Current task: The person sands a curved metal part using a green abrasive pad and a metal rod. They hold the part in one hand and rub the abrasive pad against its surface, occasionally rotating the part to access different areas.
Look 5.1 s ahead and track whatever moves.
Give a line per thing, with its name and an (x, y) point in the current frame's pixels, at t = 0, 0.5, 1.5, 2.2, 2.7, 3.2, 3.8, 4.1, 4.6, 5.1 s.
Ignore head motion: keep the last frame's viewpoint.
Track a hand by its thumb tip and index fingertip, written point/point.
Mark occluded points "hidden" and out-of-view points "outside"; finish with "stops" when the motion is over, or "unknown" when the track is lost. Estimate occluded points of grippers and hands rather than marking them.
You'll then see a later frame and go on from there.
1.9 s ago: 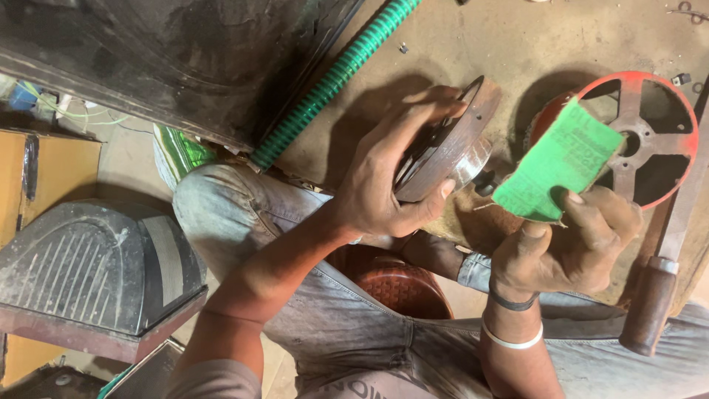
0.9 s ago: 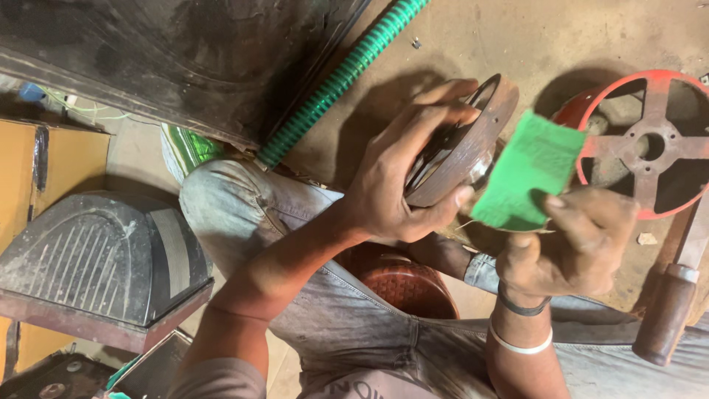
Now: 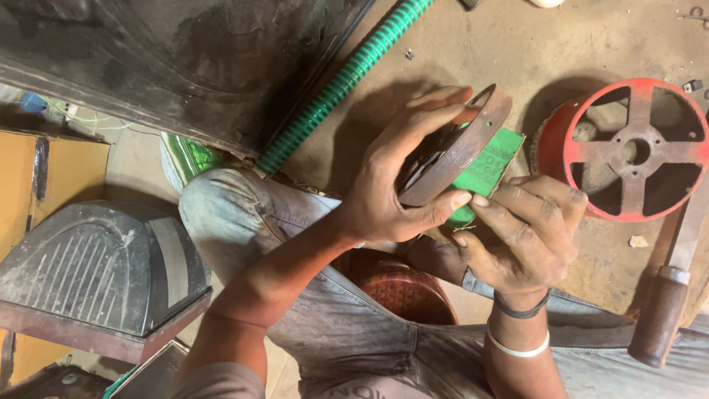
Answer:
rusty round metal motor cover: (456, 147) (461, 151) (424, 131) (413, 120) (429, 127) (427, 126) (406, 115) (409, 119) (424, 132) (408, 113)
green sandpaper piece: (487, 168) (488, 180) (453, 161) (445, 154) (462, 156) (459, 155) (438, 146) (442, 150) (456, 159) (440, 145)
left hand: (461, 195)/(461, 114) (449, 193)/(459, 123) (422, 175)/(423, 106) (422, 172)/(431, 111) (433, 174)/(432, 98) (431, 171)/(431, 104) (416, 163)/(422, 110) (420, 165)/(424, 111) (429, 174)/(428, 113) (418, 160)/(423, 107)
right hand: (447, 224)/(478, 198) (458, 233)/(503, 193) (517, 200)/(518, 202) (502, 195)/(521, 195) (524, 191)/(520, 197) (513, 191)/(513, 198) (498, 201)/(527, 182) (503, 195)/(524, 186) (521, 191)/(510, 211) (500, 196)/(522, 182)

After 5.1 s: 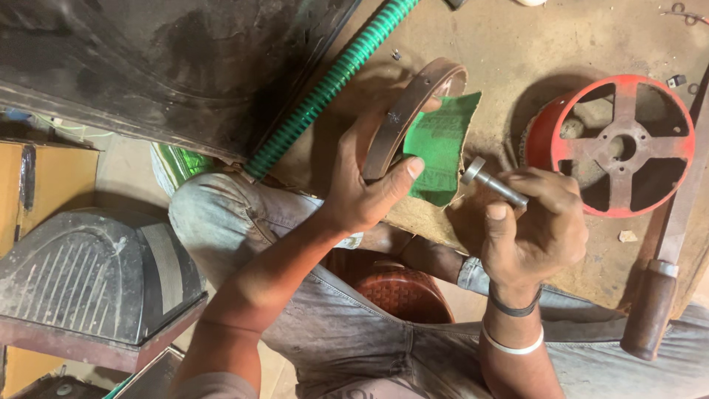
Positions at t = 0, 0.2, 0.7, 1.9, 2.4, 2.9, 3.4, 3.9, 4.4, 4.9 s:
rusty round metal motor cover: (410, 116) (416, 122) (418, 125) (438, 142) (444, 141) (450, 150) (450, 146) (454, 145) (446, 140) (442, 137)
green sandpaper piece: (440, 147) (446, 151) (449, 152) (546, 157) (536, 162) (485, 203) (483, 198) (497, 209) (512, 219) (533, 171)
steel rotor shaft with bearing: (495, 184) (497, 184) (493, 184) (481, 195) (476, 183) (474, 186) (472, 189) stops
left hand: (419, 162)/(424, 111) (425, 168)/(426, 115) (425, 169)/(426, 114) (439, 186)/(436, 97) (440, 185)/(443, 113) (443, 199)/(456, 127) (442, 183)/(457, 123) (446, 178)/(457, 121) (433, 176)/(446, 118) (429, 175)/(439, 118)
right hand: (497, 198)/(518, 184) (507, 190)/(515, 191) (512, 186)/(509, 195) (526, 213)/(560, 177) (525, 213)/(555, 179) (503, 222)/(498, 212) (484, 209)/(484, 161) (476, 215)/(478, 167) (523, 222)/(527, 180) (541, 199)/(559, 189)

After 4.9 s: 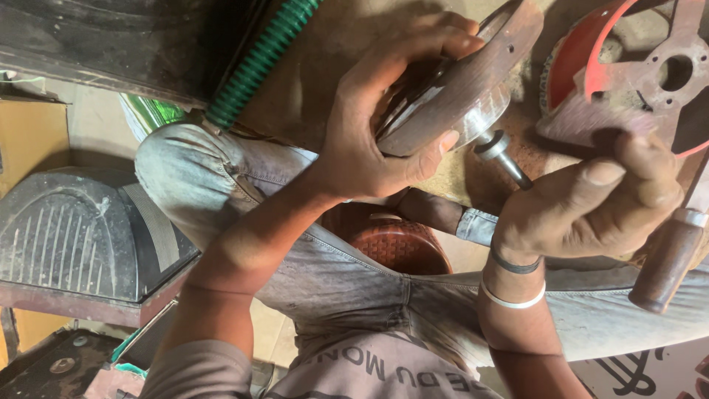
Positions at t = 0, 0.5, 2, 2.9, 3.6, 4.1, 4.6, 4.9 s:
rusty round metal motor cover: (462, 84) (463, 83) (476, 95) (419, 56) (396, 52) (398, 52) (428, 58) (423, 51)
green sandpaper piece: (593, 122) (535, 123) (487, 150) (466, 83) (452, 78) (453, 77) (474, 88) (465, 83)
steel rotor shaft with bearing: (504, 158) hidden hidden (517, 128) stops
left hand: (445, 137)/(457, 57) (462, 153)/(460, 53) (461, 156)/(486, 52) (428, 124)/(441, 44) (431, 116)/(430, 39) (433, 117)/(432, 39) (437, 127)/(437, 37) (436, 121)/(438, 40)
right hand: (601, 161)/(630, 145) (545, 165)/(566, 165) (444, 164)/(512, 104) (564, 155)/(533, 150) (546, 170)/(538, 141) (543, 152)/(536, 142) (556, 134)/(541, 142) (540, 135)/(558, 132)

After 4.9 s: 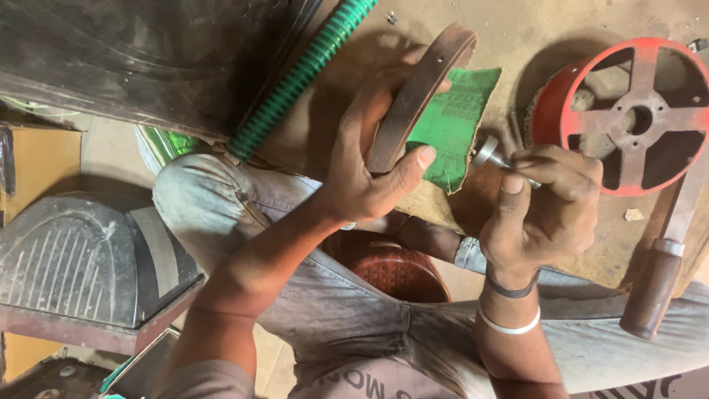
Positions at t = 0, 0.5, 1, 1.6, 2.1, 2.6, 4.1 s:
rusty round metal motor cover: (420, 98) (422, 109) (414, 101) (410, 100) (416, 104) (426, 115) (419, 107)
green sandpaper piece: (454, 124) (458, 132) (450, 127) (444, 127) (451, 131) (461, 139) (453, 134)
right hand: (516, 169)/(531, 167) (525, 166)/(508, 185) (534, 182)/(523, 169) (520, 171)/(518, 168) (517, 169)/(521, 178) (538, 168)/(516, 199) (504, 170)/(515, 169)

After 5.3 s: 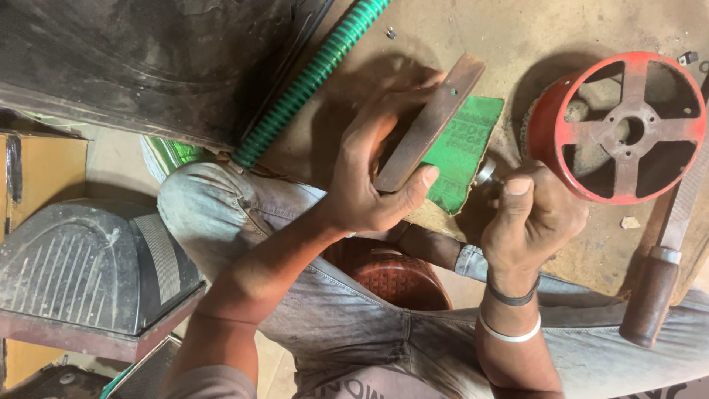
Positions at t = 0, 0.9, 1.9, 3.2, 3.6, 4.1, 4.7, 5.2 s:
rusty round metal motor cover: (430, 123) (413, 110) (424, 118) (421, 112) (430, 120) (417, 108) (417, 105) (432, 115)
green sandpaper piece: (463, 151) (446, 139) (458, 145) (452, 142) (464, 148) (450, 140) (451, 137) (464, 146)
left hand: (434, 171)/(429, 99) (426, 157)/(426, 101) (427, 164)/(423, 99) (427, 163)/(424, 101) (432, 168)/(428, 99) (425, 161)/(428, 101) (426, 160)/(428, 99) (431, 166)/(428, 96)
right hand: (513, 172)/(504, 189) (537, 199)/(515, 190) (520, 177)/(502, 193) (484, 173)/(507, 169) (517, 177)/(500, 197) (492, 177)/(521, 167) (493, 177)/(505, 183) (527, 179)/(512, 205)

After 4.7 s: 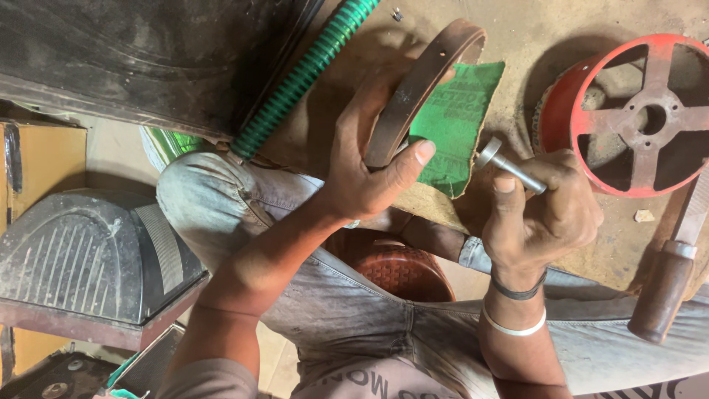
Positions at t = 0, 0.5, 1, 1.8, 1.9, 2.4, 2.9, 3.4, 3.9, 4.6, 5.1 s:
rusty round metal motor cover: (419, 92) (436, 102) (395, 63) (450, 115) (455, 122) (460, 123) (459, 120) (497, 150) (487, 142) (480, 137) (447, 116)
green sandpaper piece: (456, 125) (470, 134) (432, 103) (484, 146) (486, 153) (561, 143) (623, 119) (629, 105) (617, 105) (614, 108) (582, 115)
steel rotor shaft with bearing: (511, 167) (506, 167) (498, 151) (504, 177) (502, 176) (493, 173) (504, 171) hidden hidden hidden (503, 165)
left hand: (430, 150)/(431, 85) (436, 156)/(431, 83) (411, 127)/(416, 66) (455, 168)/(462, 83) (456, 168)/(464, 83) (456, 172)/(450, 69) (454, 163)/(452, 78) (488, 212)/(505, 125) (475, 193)/(488, 110) (468, 194)/(476, 102) (445, 161)/(442, 84)
right hand: (502, 166)/(516, 173) (539, 168)/(525, 195) (496, 177)/(588, 142) (439, 211)/(511, 148) (435, 213)/(505, 153) (510, 200)/(591, 165) (527, 180)/(667, 166) (514, 160)/(659, 157) (514, 158)/(645, 144) (527, 172)/(619, 135) (554, 200)/(620, 133)

